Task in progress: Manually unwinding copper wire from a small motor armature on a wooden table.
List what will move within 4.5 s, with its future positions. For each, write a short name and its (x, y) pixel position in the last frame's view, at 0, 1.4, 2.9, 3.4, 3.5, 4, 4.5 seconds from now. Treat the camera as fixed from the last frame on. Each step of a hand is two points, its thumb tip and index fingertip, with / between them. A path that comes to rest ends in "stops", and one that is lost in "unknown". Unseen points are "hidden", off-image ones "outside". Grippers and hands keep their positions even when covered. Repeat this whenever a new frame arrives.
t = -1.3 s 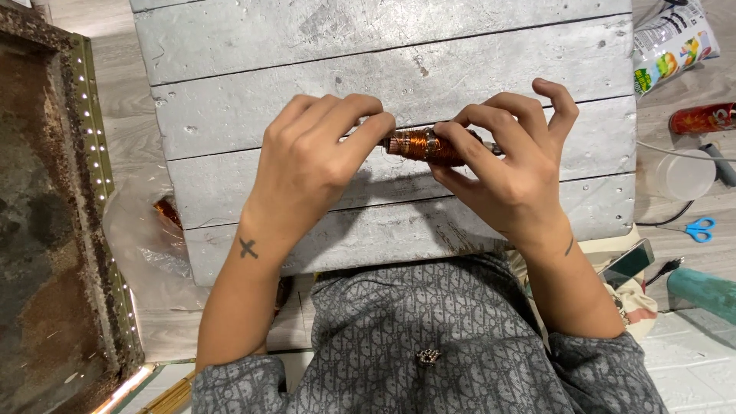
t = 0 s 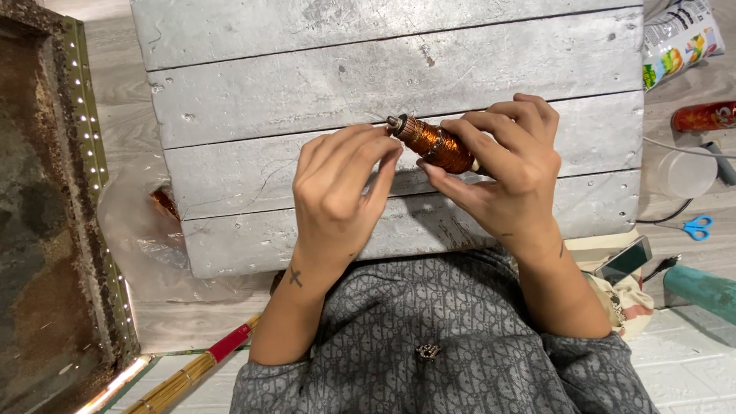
copper-wound motor armature: (437, 145) (435, 145) (445, 136) (445, 132) (447, 131) (439, 128) (471, 89)
thin copper wire strand: (385, 137) (390, 142) (384, 158) (392, 160) (396, 164) (397, 152) (399, 188)
left hand: (394, 154)/(394, 140) (400, 161)/(397, 148) (378, 167)/(375, 138) (397, 164)/(394, 160) (395, 168)/(396, 166) (403, 155)/(394, 174) (395, 206)/(369, 237)
right hand: (421, 163)/(444, 125) (420, 165)/(440, 126) (432, 154)/(448, 115) (436, 151)/(452, 110) (435, 150)/(451, 109) (427, 144)/(445, 104) (451, 105)/(470, 98)

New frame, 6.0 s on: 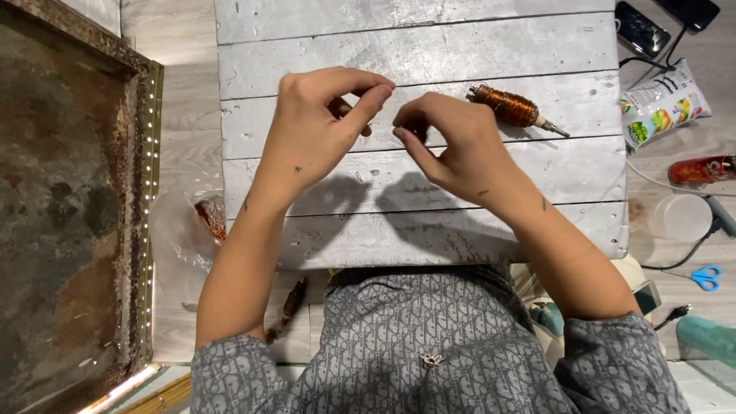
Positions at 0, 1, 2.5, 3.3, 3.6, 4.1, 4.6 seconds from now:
thin copper wire strand: (393, 106) (408, 123) (405, 119) (402, 120) (401, 123) (395, 132) (385, 128)
left hand: (388, 98)/(391, 91) (393, 129)/(409, 136) (396, 128)/(398, 125) (399, 126)/(399, 120) (397, 131)/(399, 116) (392, 138)/(395, 119) (332, 156)/(322, 145)
right hand: (400, 133)/(399, 123) (443, 106)/(422, 107) (413, 112)/(416, 110) (408, 119)/(412, 117) (407, 126)/(406, 119) (394, 141)/(397, 129) (401, 131)/(400, 119)

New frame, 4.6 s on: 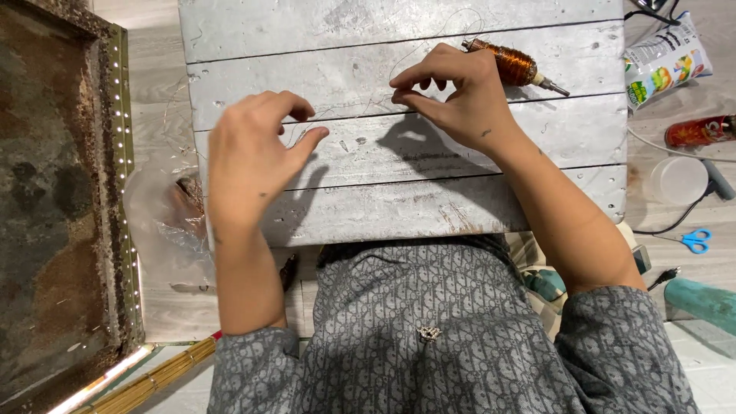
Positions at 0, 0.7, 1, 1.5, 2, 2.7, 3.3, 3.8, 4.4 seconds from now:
thin copper wire strand: (377, 97) (361, 94) (361, 91) (359, 94) (359, 87) (353, 101) (436, 50) (354, 100) (367, 80)
left hand: (319, 129)/(307, 117) (313, 121)/(316, 103) (307, 128)/(306, 110) (309, 125)/(299, 126) (304, 117)/(305, 107) (284, 127)/(296, 111) outside outside outside
right hand: (394, 100)/(393, 86) (395, 92)/(389, 89) (398, 88)/(391, 84) (398, 89)/(391, 83) (398, 89)/(392, 83) (390, 89)/(400, 97) (431, 40)/(440, 47) (363, 99)/(364, 102) outside

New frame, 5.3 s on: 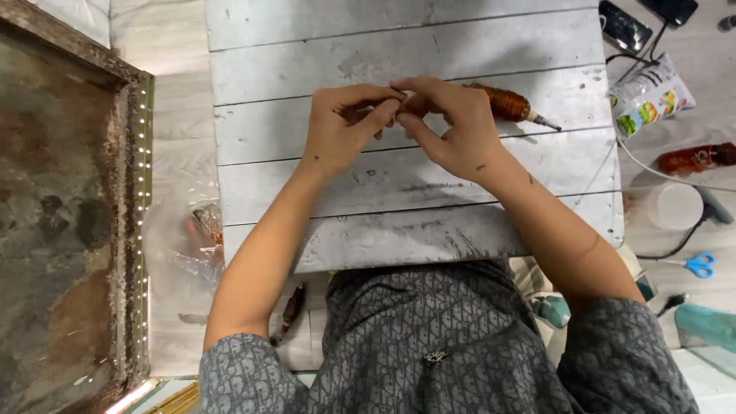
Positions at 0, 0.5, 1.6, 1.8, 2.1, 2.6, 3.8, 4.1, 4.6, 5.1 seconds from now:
thin copper wire strand: (400, 102) (408, 107) (412, 119) (410, 123) (413, 113) (418, 119) (410, 122) (399, 127) (405, 118) (413, 112)
left hand: (391, 108)/(400, 101) (346, 96)/(267, 21) (397, 120)/(403, 119) (402, 123)/(406, 122) (394, 115)/(399, 111) (403, 129)/(411, 129) (414, 130)/(407, 125) (398, 124)/(398, 118) (400, 128)/(400, 124) (396, 121)/(402, 115)
right hand: (405, 121)/(395, 85) (417, 114)/(415, 105) (419, 130)/(420, 120) (414, 133)/(413, 122) (422, 118)/(437, 106) (424, 115)/(428, 112) (411, 122)/(424, 104) (408, 131)/(415, 109) (412, 130)/(410, 113) (427, 114)/(435, 105)

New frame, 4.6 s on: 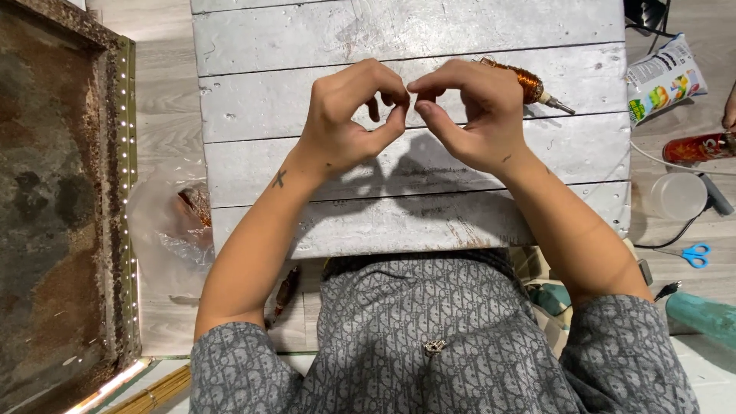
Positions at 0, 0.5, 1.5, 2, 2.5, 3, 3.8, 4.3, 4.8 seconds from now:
thin copper wire strand: (408, 98) (417, 90) (416, 103) (423, 92) (417, 100) (417, 100) (411, 100) (420, 103) (413, 108)
left hand: (402, 108)/(403, 105) (398, 100)/(405, 94) (414, 112)/(414, 99) (408, 103)/(411, 91) (410, 108)/(414, 97) (408, 106)/(408, 97) (409, 105)/(404, 97) (411, 107)/(410, 103) (402, 114)/(403, 110)
right hand: (415, 111)/(413, 92) (431, 94)/(442, 84) (419, 99)/(452, 96) (428, 93)/(438, 88) (421, 101)/(425, 97) (422, 108)/(426, 85) (411, 101)/(418, 95) (425, 102)/(430, 108) (417, 118)/(424, 111)

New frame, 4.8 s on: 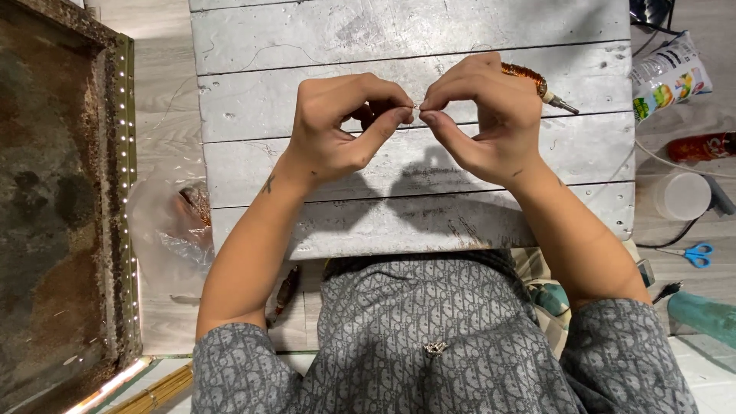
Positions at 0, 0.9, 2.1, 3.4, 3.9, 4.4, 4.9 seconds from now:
left hand: (405, 116)/(406, 112) (409, 109)/(410, 107) (409, 118)/(408, 113) (403, 115)/(403, 105) (404, 112)/(402, 116) (411, 109)/(405, 117) (426, 98)/(426, 115)
right hand: (420, 119)/(428, 113) (421, 106)/(429, 96) (414, 110)/(421, 111) (414, 112)/(418, 108) (415, 113)/(415, 108) (416, 115)/(413, 100) (414, 120)/(419, 106)

